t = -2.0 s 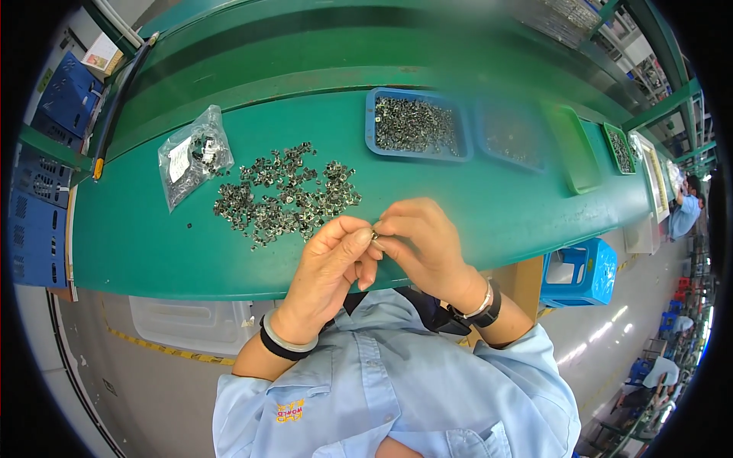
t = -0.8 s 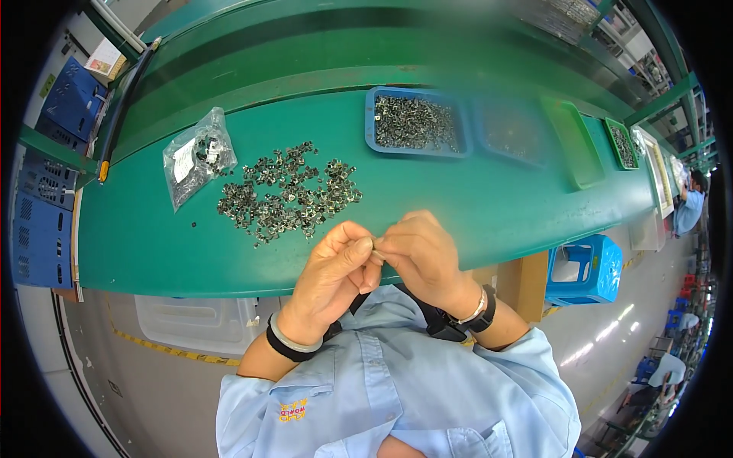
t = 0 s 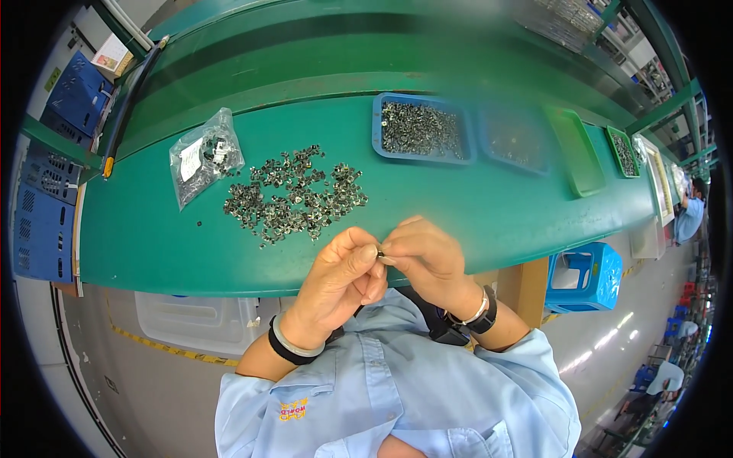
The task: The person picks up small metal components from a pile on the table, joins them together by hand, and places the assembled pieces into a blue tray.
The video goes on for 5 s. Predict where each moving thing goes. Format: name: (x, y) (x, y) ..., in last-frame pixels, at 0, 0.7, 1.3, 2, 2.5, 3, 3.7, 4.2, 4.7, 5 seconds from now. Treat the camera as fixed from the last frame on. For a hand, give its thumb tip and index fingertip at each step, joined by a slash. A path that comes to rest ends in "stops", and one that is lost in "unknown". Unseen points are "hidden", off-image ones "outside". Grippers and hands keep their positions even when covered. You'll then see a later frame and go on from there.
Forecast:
small metal component: (380, 253) (392, 235) hidden hidden hidden hidden hidden hidden hidden hidden
small metal component: hidden hidden hidden (377, 234) (383, 241) (378, 252) (378, 251) (376, 248) hidden hidden
left hand: (365, 243)/(371, 250) (366, 232)/(382, 242) (356, 242)/(371, 249) (362, 233)/(375, 234) (371, 241)/(380, 245) (364, 245)/(371, 254) (360, 243)/(370, 250) (360, 241)/(370, 249) (351, 237)/(364, 240) (353, 242)/(366, 243)
right hand: (384, 257)/(388, 250) (394, 241)/(398, 233) (390, 186)/(384, 175) (389, 239)/(385, 225) (391, 248)/(391, 235) unknown

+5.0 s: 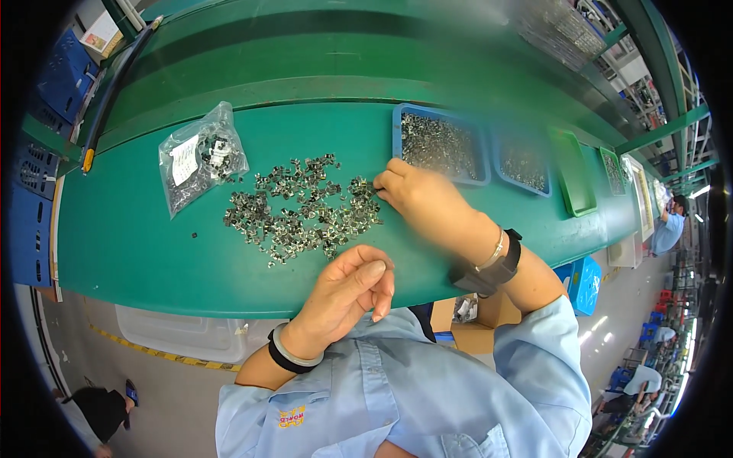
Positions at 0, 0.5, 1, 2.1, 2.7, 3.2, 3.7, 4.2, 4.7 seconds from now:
small metal component: (376, 189) (399, 252) (403, 260) (402, 267) (407, 268) (408, 274) hidden hidden hidden
small metal component: hidden hidden hidden hidden hidden hidden hidden (378, 208) (391, 199)
left hand: (375, 264)/(388, 265) (384, 252)/(396, 256) (391, 251)/(400, 262) (389, 258)/(395, 262) (392, 259)/(400, 266) (397, 268)/(402, 270) (383, 262)/(391, 264) (374, 267)/(385, 267) (373, 269)/(384, 271)
right hand: (388, 197)/(382, 189) (408, 259)/(411, 247) (410, 270)/(415, 258) (409, 270)/(414, 264) (412, 272)/(418, 267) (408, 279)/(416, 272) (449, 196)/(453, 190) (394, 212)/(389, 204) (398, 210)/(395, 199)

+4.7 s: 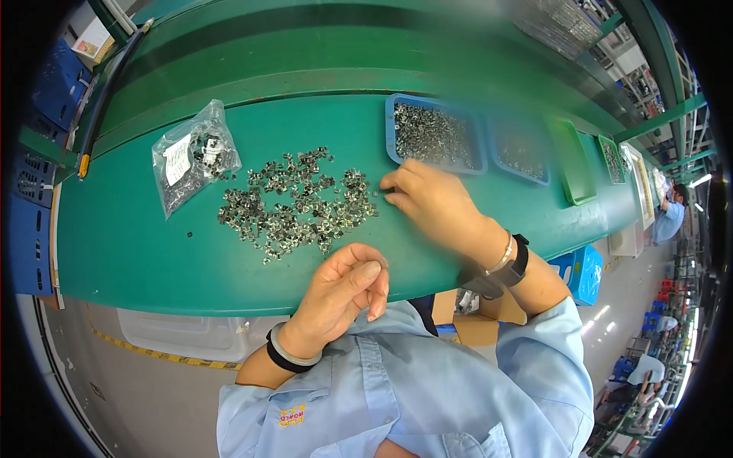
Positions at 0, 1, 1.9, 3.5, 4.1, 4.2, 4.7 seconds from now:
small metal component: (386, 191) hidden (387, 252) (396, 258) (396, 253) (395, 253) (396, 262)
left hand: (369, 263)/(380, 265) (376, 244)/(388, 247) (375, 249)/(381, 251) (384, 253)/(392, 265) (382, 248)/(385, 257) (383, 249)/(386, 257) (382, 256)/(388, 263)
right hand: (394, 202)/(390, 192) (407, 253)/(372, 229) (395, 258)/(399, 247) (399, 262)/(401, 255) (400, 259)/(403, 251) (401, 259)/(405, 250) (401, 265)/(406, 258)

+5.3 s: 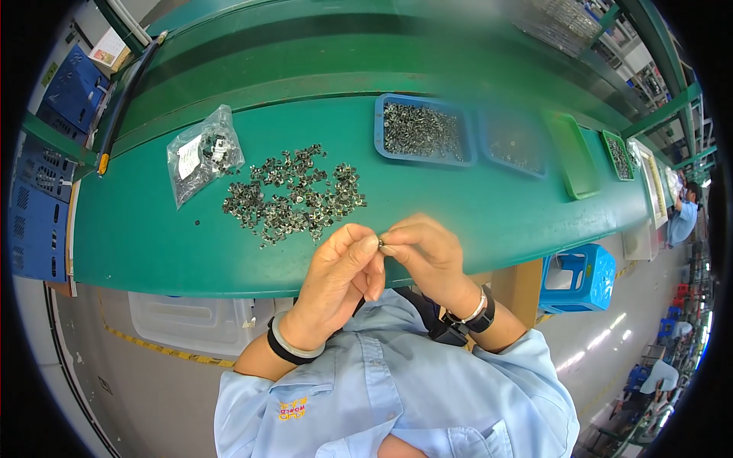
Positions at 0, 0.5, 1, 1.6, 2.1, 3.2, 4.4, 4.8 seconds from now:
left hand: (366, 237)/(373, 245) (363, 234)/(372, 241) (360, 234)/(369, 238) (362, 234)/(366, 232) (362, 237)/(363, 235) (366, 240)/(365, 235) (388, 274)/(393, 258) (376, 266)/(380, 238)
right hand: (385, 248)/(387, 239) (386, 244)/(383, 235) (381, 243)/(379, 230) (379, 242)/(383, 233) (379, 243)/(383, 234) (385, 245)/(387, 236) (371, 173)/(349, 162) (405, 204)/(386, 194)

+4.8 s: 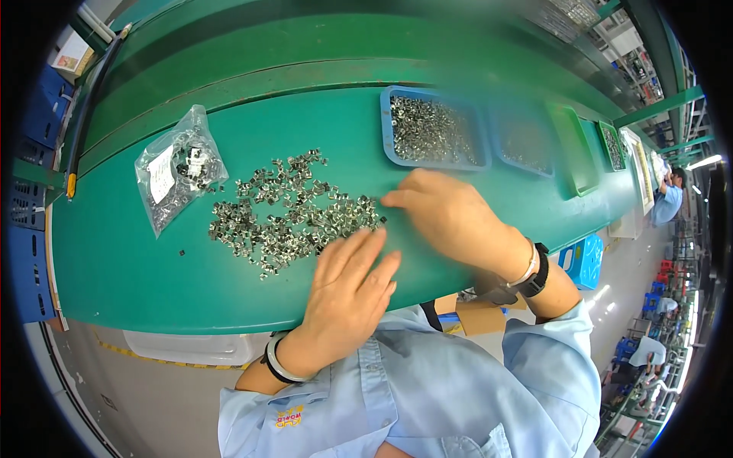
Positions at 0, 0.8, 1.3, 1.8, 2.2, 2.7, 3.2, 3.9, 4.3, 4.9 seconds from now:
small metal component: hidden hidden (381, 221) (390, 260) (387, 265) (385, 261) (386, 265) (387, 264) (388, 262) (393, 261)
left hand: (392, 287)/(397, 259) (377, 265)/(382, 244) (367, 274)/(371, 256) (381, 261)/(397, 254) (373, 258)/(382, 261) (368, 259)/(381, 262) (372, 260)/(380, 265) (374, 259)/(380, 265) stops
right hand: (419, 216)/(399, 206) (412, 218)/(410, 209) (392, 231)/(391, 216) (398, 269)/(402, 255) (396, 270)/(396, 257) (392, 265)/(398, 255) (392, 268)/(396, 259) (392, 268)/(397, 257) (395, 265)/(394, 255) (396, 267)/(400, 257)

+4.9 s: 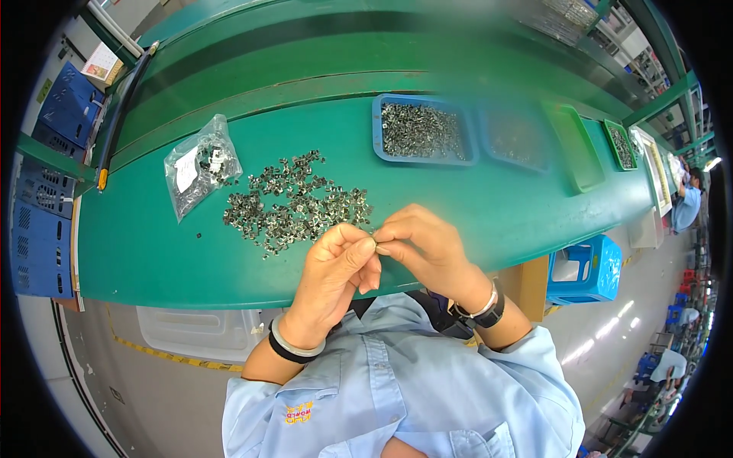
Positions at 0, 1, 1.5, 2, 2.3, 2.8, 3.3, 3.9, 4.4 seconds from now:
small metal component: hidden hidden hidden hidden (372, 206) (376, 232) (382, 243) (379, 249) (378, 251)
left hand: (362, 239)/(364, 246) (357, 246)/(362, 251) (354, 238)/(365, 250) (330, 240)/(344, 244) (330, 243)/(342, 245) (359, 233)/(371, 237) (369, 240)/(381, 245) (364, 245)/(376, 252) (365, 245)/(373, 252)
right hand: (379, 248)/(381, 237) (377, 258)/(377, 249) (379, 253)/(380, 244) (428, 130)/(429, 123) (387, 206)/(383, 196) (393, 239)/(391, 225) (393, 249)/(394, 237) (386, 254)/(388, 243) unknown

